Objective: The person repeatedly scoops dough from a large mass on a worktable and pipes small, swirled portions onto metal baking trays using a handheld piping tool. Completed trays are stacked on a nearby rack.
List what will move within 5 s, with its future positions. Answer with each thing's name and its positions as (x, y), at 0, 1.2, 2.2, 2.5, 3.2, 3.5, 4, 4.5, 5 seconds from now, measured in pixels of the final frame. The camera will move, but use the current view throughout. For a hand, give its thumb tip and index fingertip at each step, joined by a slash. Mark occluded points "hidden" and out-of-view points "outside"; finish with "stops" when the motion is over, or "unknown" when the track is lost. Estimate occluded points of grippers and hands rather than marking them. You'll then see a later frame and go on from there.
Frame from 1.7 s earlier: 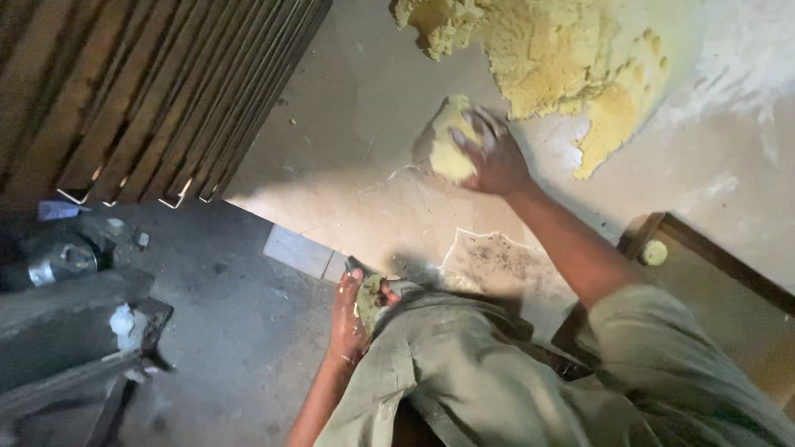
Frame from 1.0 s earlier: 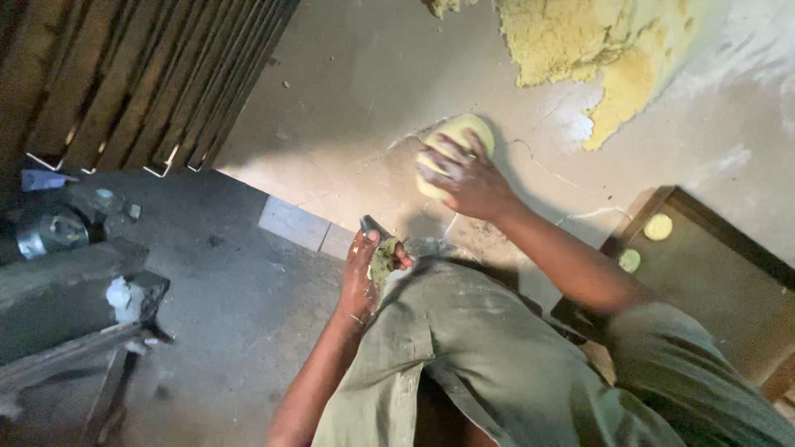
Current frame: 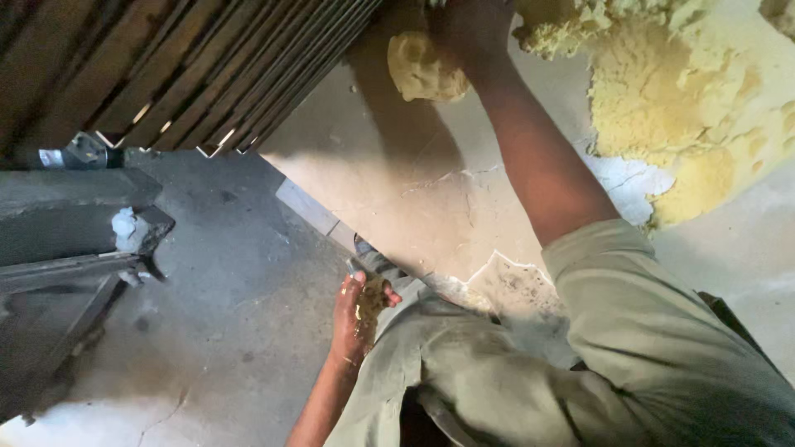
lump of yellow dough: hidden (578, 249) (528, 211) (509, 165) (457, 273) (495, 364) (507, 415) (494, 381) (484, 383)
metal piping nozzle: (356, 267) (373, 230) (416, 215) (383, 185) (509, 224) (566, 345) (549, 361) (536, 329) (491, 318)
metal baking tray: (727, 317) (727, 317) (727, 317) (727, 317) (727, 317) (727, 317) (688, 386) (574, 324) (574, 324)
left hand: (358, 273)/(375, 278) (371, 238)/(377, 246) (416, 222)/(422, 230) (383, 193)/(390, 200) (501, 227)/(534, 251) (556, 339)/(566, 375) (552, 372)/(560, 385) (538, 343)/(538, 348) (492, 323)/(506, 337)

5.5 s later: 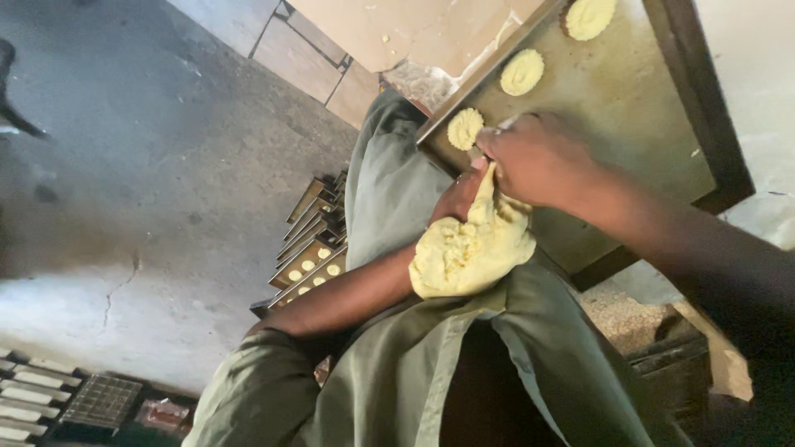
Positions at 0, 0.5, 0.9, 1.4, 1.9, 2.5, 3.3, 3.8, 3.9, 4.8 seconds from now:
lump of yellow dough: (472, 246) (534, 224) (597, 175) (567, 201) (531, 220) (490, 253) (554, 237) (602, 221) (598, 215) (533, 255)
metal piping nozzle: (478, 151) (594, 144) (641, 78) (621, 117) (566, 126) (507, 167) (612, 177) (642, 137) (635, 131) (575, 186)
left hand: (475, 149)/(506, 168) (579, 148)/(600, 178) (642, 101)/(659, 133) (616, 117)/(635, 149) (573, 146)/(593, 174) (519, 187)/(538, 209) (600, 180)/(605, 207) (629, 173)/(638, 197) (625, 170)/(634, 195) (568, 201)/(576, 225)
right hand: (498, 166)/(491, 139) (587, 190)/(602, 145) (636, 136)/(635, 117) (620, 157)/(605, 137) (559, 168)/(556, 148) (503, 184)/(510, 170) (598, 211)/(602, 174) (628, 152)/(630, 141) (620, 152)/(627, 151) (582, 229)/(565, 202)

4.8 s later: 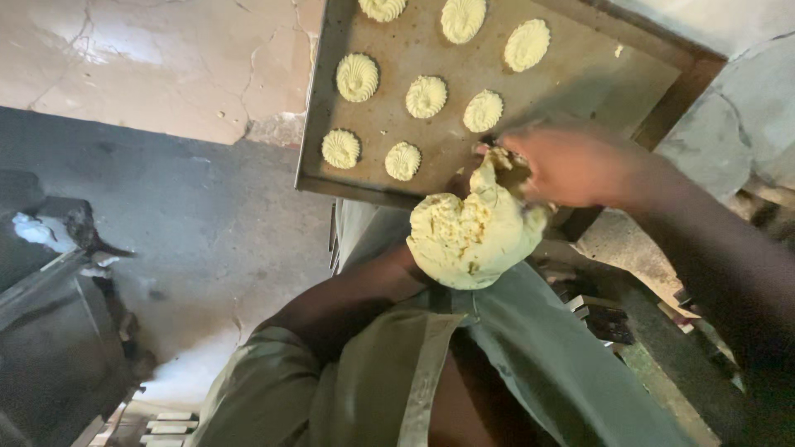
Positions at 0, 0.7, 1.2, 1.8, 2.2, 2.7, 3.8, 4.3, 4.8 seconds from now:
lump of yellow dough: (475, 233) (490, 258) (520, 225) (561, 182) (529, 216) (505, 244) (560, 288) (695, 318) (541, 281)
metal piping nozzle: (489, 147) (519, 168) (560, 146) (580, 87) (541, 133) (530, 167) (633, 230) (790, 257) (674, 191)
left hand: (489, 164)/(508, 185) (512, 179)/(531, 198) (550, 157)/(559, 180) (573, 118)/(592, 161) (545, 150)/(568, 191) (514, 177)/(543, 215) (617, 228)/(646, 258) (769, 247)/outside (614, 218)/(622, 234)
right hand: (522, 185)/(500, 161) (544, 217)/(530, 175) (569, 180)/(564, 145) (590, 107)/(591, 95) (560, 152)/(561, 142) (545, 207)/(537, 183) (621, 269)/(654, 234) (734, 345)/outside (541, 282)/(539, 245)

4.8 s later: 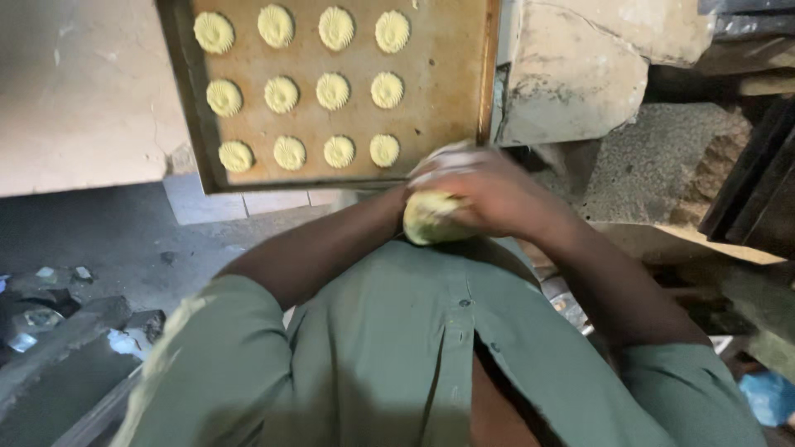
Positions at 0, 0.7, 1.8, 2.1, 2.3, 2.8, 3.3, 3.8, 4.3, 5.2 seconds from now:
lump of yellow dough: (435, 216) (474, 164) (481, 189) (472, 209) (479, 234) (484, 198) (468, 237) (366, 180) (376, 188) (390, 227)
metal piping nozzle: (520, 92) (472, 98) (457, 120) (455, 147) (461, 168) (482, 122) (440, 112) (394, 101) (422, 119) (402, 164)
left hand: (481, 138)/(512, 154) (479, 103)/(500, 112) (464, 129)/(489, 142) (461, 155)/(483, 163) (462, 168)/(488, 178) (473, 136)/(509, 144) (490, 175)/(530, 201) (384, 113)/(434, 140) (416, 133)/(433, 146) (405, 181)/(429, 171)
right hand: (421, 211)/(398, 175) (502, 110)/(488, 93) (484, 130)/(480, 120) (482, 164)/(472, 155) (475, 170)/(471, 161) (498, 178)/(498, 124) (493, 256)/(494, 137) (409, 131)/(423, 71) (464, 90)/(449, 80) outside

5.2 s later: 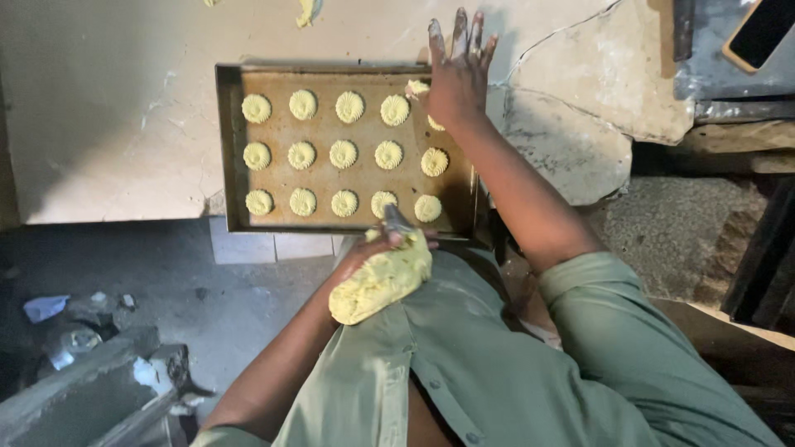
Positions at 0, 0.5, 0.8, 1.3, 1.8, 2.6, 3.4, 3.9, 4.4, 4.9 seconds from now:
lump of yellow dough: (380, 277) (374, 255) (328, 238) (302, 246) (350, 327) (325, 344) (64, 271) (102, 289) (217, 284) (249, 252)
metal piping nozzle: (395, 221) (382, 197) (358, 187) hidden hidden (368, 303) (21, 222) (83, 215) (148, 208) (217, 200)
metal baking tray: (348, 149) (348, 149) (356, 147) (413, 280) outside outside hidden hidden hidden hidden
metal baking tray with blackened edge: hidden hidden hidden hidden hidden hidden hidden hidden outside (385, 130)
left hand: (394, 235)/(422, 229) (373, 202)/(411, 213) (344, 187)/(394, 224) (352, 214)/(374, 259) (407, 313)/(407, 342) (356, 301)/(384, 331) (21, 228)/(66, 214) (55, 260)/(85, 230) (176, 254)/(209, 223) (213, 210)/(262, 192)
right hand: (414, 89)/(444, 22) (404, 209)/(394, 158) (478, 174)/(492, 163) (403, 375)/(423, 369) outside (425, 340)/(449, 327) unknown

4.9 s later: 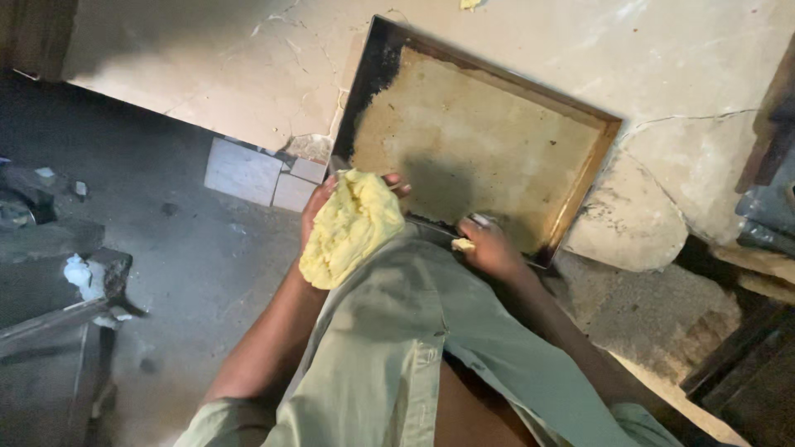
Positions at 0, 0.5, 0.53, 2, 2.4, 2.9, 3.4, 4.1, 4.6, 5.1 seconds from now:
lump of yellow dough: (350, 228) (402, 183) (401, 183) (396, 209) (404, 238) (424, 208) (459, 165) (438, 210) (428, 227) (430, 278)
metal piping nozzle: (338, 165) (413, 127) (410, 128) (383, 155) (377, 183) (425, 141) (452, 107) (427, 154) (414, 174) (421, 215)
left hand: (331, 174)/(384, 174) (414, 136)/(434, 147) (414, 130)/(434, 141) (378, 156)/(406, 166) (379, 192)/(405, 194) (424, 155)/(444, 161) (453, 113)/(474, 129) (437, 154)/(456, 165) (431, 178)/(437, 180) (419, 220)/(436, 223)
right hand: (463, 243)/(461, 227) (434, 154)/(423, 126) (437, 151)/(426, 126) (402, 174)/(394, 151) (395, 183)/(397, 176) (462, 197)/(464, 154) (487, 136)/(491, 131) (463, 175)/(446, 157) (441, 193)/(441, 184) (432, 230)/(428, 206)

